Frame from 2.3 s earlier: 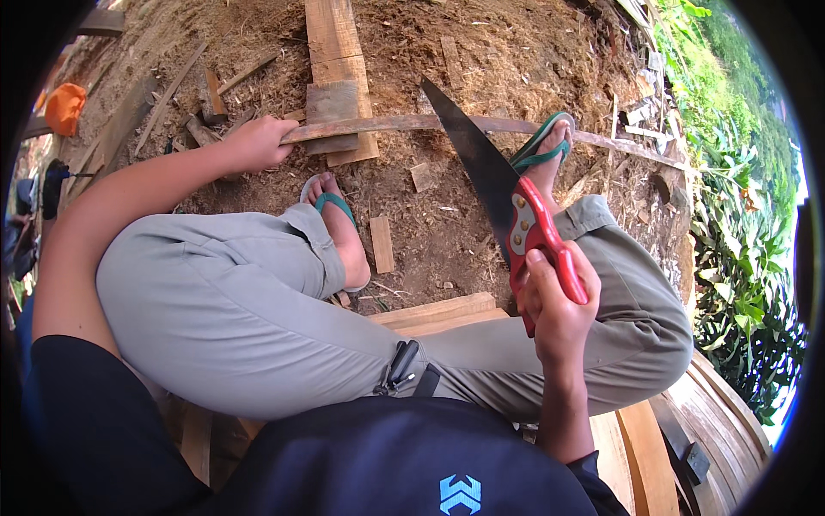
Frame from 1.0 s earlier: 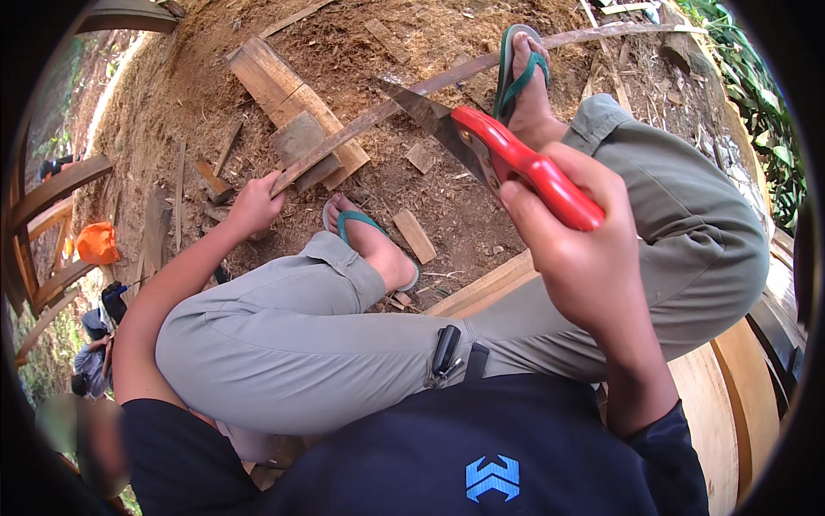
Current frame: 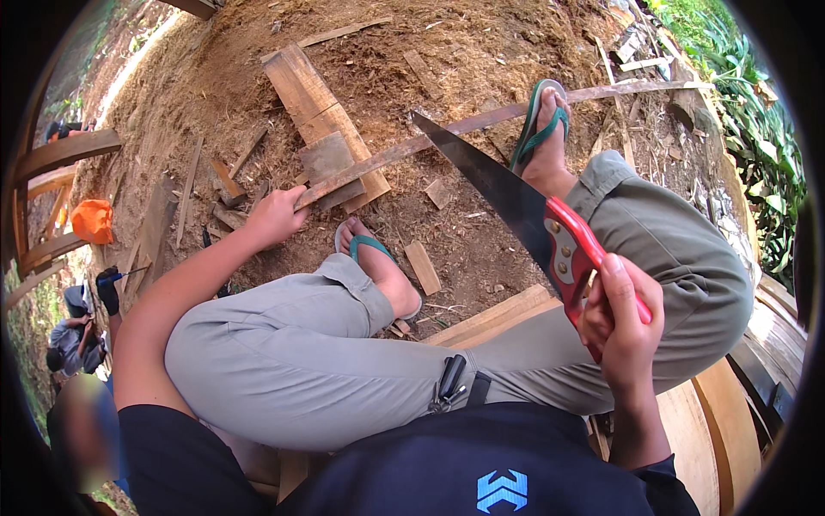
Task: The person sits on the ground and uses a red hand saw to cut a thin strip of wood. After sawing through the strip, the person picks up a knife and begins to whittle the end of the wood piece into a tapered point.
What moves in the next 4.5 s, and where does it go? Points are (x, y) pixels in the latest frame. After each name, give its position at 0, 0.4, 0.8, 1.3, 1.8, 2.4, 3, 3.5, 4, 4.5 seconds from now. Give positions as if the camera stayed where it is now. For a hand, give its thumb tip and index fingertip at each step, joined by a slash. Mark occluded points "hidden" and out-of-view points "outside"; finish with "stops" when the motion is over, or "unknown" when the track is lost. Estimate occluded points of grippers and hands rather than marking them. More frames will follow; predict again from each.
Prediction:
red-handled hand saw: (539, 226) (534, 215) (517, 209) (484, 177) (489, 182) (631, 177) (543, 179) (532, 191) (502, 201) (489, 212)
left hand: (305, 209)/(303, 197) (302, 210)/(300, 198) (301, 209)/(299, 198) (307, 209)/(305, 197) (311, 214)/(310, 201) (308, 210)/(307, 199) (305, 216)/(298, 206) (294, 220)/(301, 215) (285, 228)/(295, 230) (287, 229)/(293, 230)
right hand: (608, 262)/(591, 303) (590, 242)/(572, 285) (549, 244)/(553, 280) (519, 203)/(523, 242) (542, 198)/(539, 239) (696, 280)/(665, 272) (591, 233)/(577, 249) (565, 251)/(568, 267) (530, 267)/(536, 275) (516, 275)/(520, 281)

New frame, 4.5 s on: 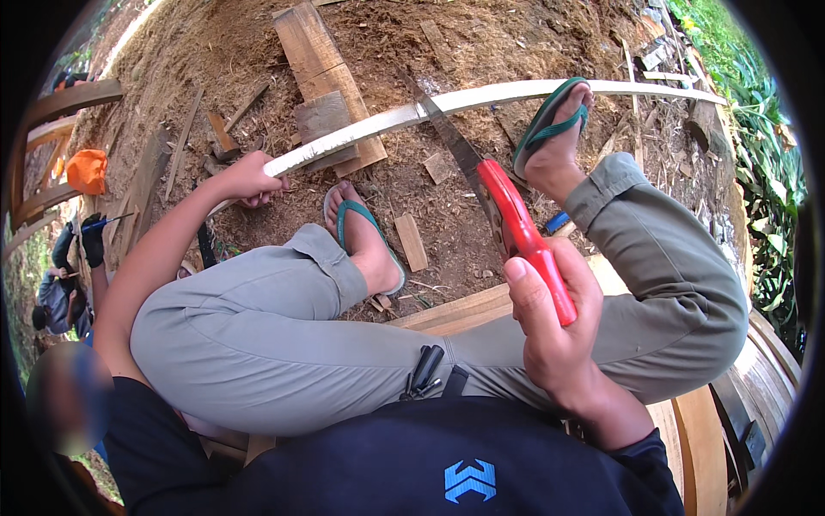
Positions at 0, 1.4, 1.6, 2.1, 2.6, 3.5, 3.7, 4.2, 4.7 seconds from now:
red-handled hand saw: (492, 190) (474, 203) (475, 198) (482, 210) (491, 189) (499, 185) (443, 156) (433, 161) (433, 192)
left hand: (275, 187)/(282, 189) (291, 176)/(288, 158) (287, 174)/(291, 158) (281, 176)/(284, 158) (283, 170)/(288, 153) (283, 175)/(288, 159) (281, 178)/(286, 160) (287, 182)/(292, 163) (282, 178)/(283, 160)
right hand: (513, 263)/(516, 270) (502, 289)/(513, 297) (506, 283)/(518, 291) (551, 251)/(542, 283) (561, 214)/(546, 245) (571, 233)/(565, 269) (467, 219)/(487, 247) (447, 235)/(468, 247) (399, 296)/(437, 275)

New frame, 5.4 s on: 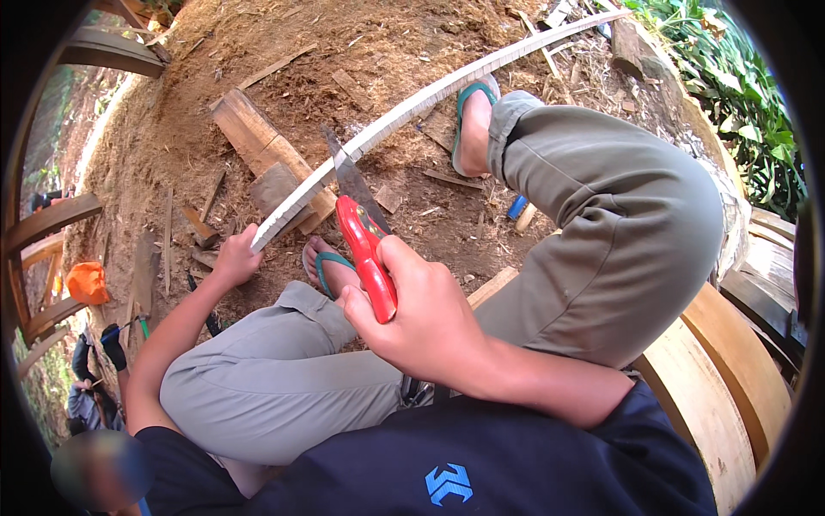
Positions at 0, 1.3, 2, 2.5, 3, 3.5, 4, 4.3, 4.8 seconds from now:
red-handled hand saw: (357, 209) (338, 256) (338, 233) (340, 228) (336, 239) (334, 238) (325, 223) (301, 209) (313, 209)
thin wooden strip: (314, 182) (293, 213) (302, 200) (297, 190) (304, 184) (304, 178) (308, 187) stops
left hand: (259, 251)/(253, 236) (236, 266)/(239, 242) (240, 257)/(245, 239) (240, 246)/(241, 230) (251, 235)/(254, 220) (255, 229)/(251, 215) (256, 236)/(255, 224) (258, 235)/(256, 222) (265, 234)/(264, 220)
right hand: (355, 291)/(381, 271) (346, 352)/(367, 328) (364, 302)/(381, 304) (367, 288)/(389, 291) (365, 295)/(388, 296) (362, 289)/(380, 292) (361, 226)/(372, 258) (317, 184)/(332, 220) (332, 196)/(349, 229)

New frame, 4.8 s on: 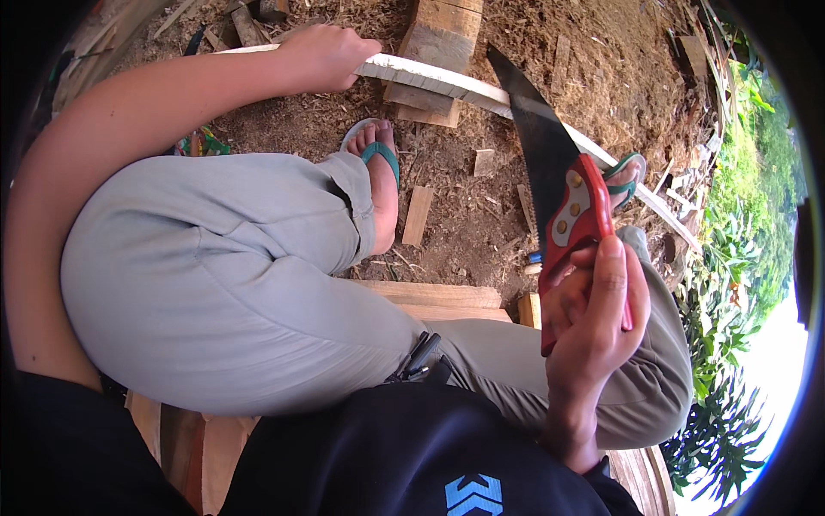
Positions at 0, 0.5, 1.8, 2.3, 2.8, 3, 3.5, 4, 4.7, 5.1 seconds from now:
red-handled hand saw: (561, 187) (541, 228) (600, 315) (546, 236) (582, 196) (547, 192) (578, 273) (561, 207) (587, 275) (553, 224)
left hand: (343, 69)/(357, 55) (333, 75)/(348, 58) (329, 67)/(343, 49) (339, 69)/(349, 53) (337, 78)/(345, 64) (338, 72)/(349, 58) (340, 68)/(352, 55) (343, 83)/(354, 70) stops
right hand: (619, 235)/(583, 258) (551, 305)/(532, 307) (619, 390)/(595, 403) (543, 312)/(528, 312) (623, 256)/(594, 282) (545, 266)/(530, 278) (594, 333)/(568, 349) (559, 281)/(544, 296) (597, 371)/(579, 375) (553, 300)/(539, 303)

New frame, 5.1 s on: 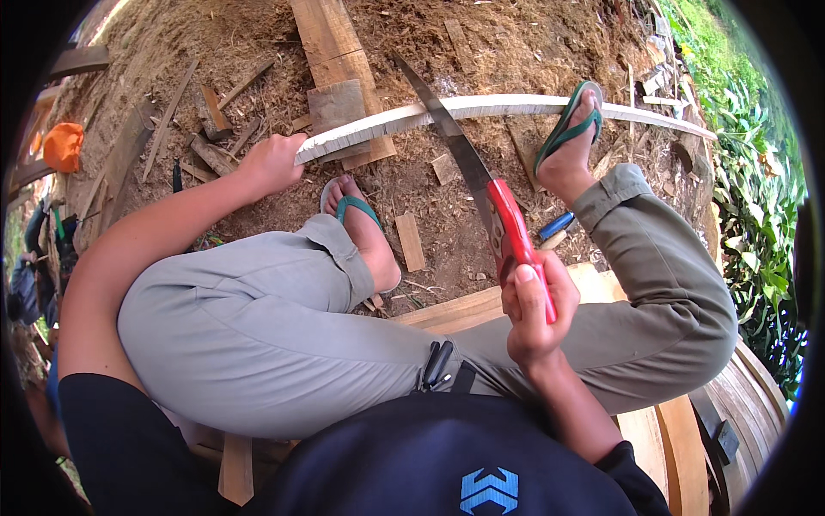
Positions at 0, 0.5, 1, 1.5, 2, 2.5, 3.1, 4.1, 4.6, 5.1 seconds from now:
red-handled hand saw: (490, 196) (543, 256) (551, 275) (490, 196) (484, 211) (475, 192) (425, 205) (541, 286) (539, 296) (581, 255)
thin wooden strip: (374, 126) (375, 125) (372, 125) (371, 126) (371, 126) (356, 125) (362, 127) (366, 122) (365, 123) (364, 129)
right hand: (522, 267)/(513, 276) (581, 349)/(566, 348) (592, 371)/(579, 377) (523, 271)/(515, 278) (507, 281)/(497, 280) (480, 272)/(492, 267) (451, 310)/(468, 298) (567, 371)/(560, 361) (566, 383)/(560, 373) (687, 319)/(645, 348)

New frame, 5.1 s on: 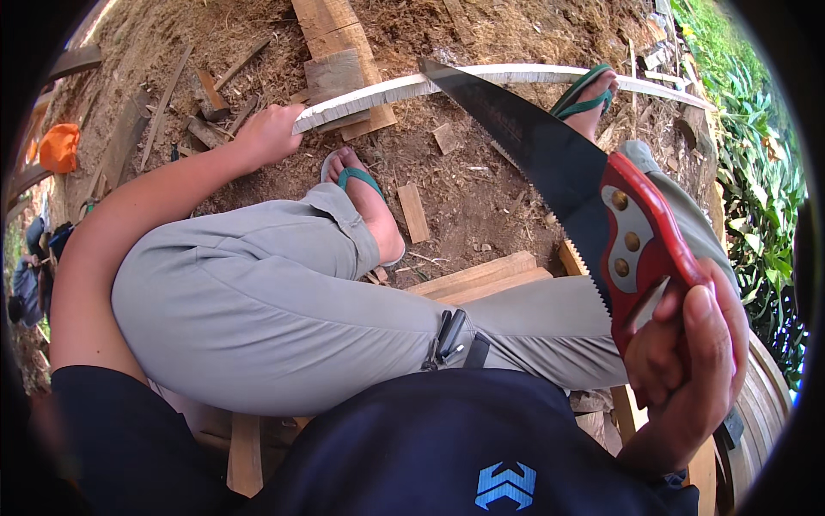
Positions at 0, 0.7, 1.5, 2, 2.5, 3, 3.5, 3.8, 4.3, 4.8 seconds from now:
red-handled hand saw: (596, 206) (513, 167) (500, 141) (559, 135) (555, 137) (552, 131) (532, 128) (542, 134) (564, 132) (584, 134)
thin wooden strip: (366, 99) (372, 93) (350, 67) (346, 86) (343, 71) (336, 85) (326, 97) (321, 119) (303, 113) (285, 91)
left hand: (295, 133)/(296, 119) (300, 126)/(304, 117) (277, 109)/(281, 101) (276, 125)/(278, 118) (285, 113)/(275, 90) (282, 119)/(280, 99) (274, 134)/(272, 115) (280, 141)/(277, 126) (266, 145)/(261, 131) (257, 121)/(257, 108)
right hand: (707, 273)/(665, 305) (557, 232)/(545, 246) (541, 219)/(533, 217) (582, 227)/(569, 219) (575, 210)/(564, 211) (569, 204)/(558, 205) (531, 210)/(527, 218) (534, 210)/(530, 222) (580, 203)/(575, 208) (582, 204)/(581, 208)

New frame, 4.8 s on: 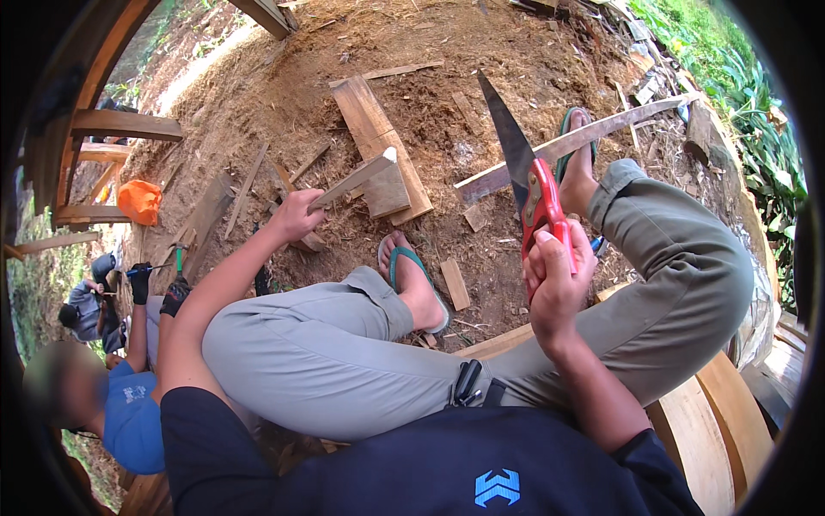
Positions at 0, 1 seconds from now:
red-handled hand saw: (530, 178) (323, 209)
thin wooden strip: (342, 188) (257, 141)
left hand: (322, 211)/(322, 201) (264, 144)/(256, 133)
right hand: (542, 230)/(546, 235) (339, 249)/(347, 243)

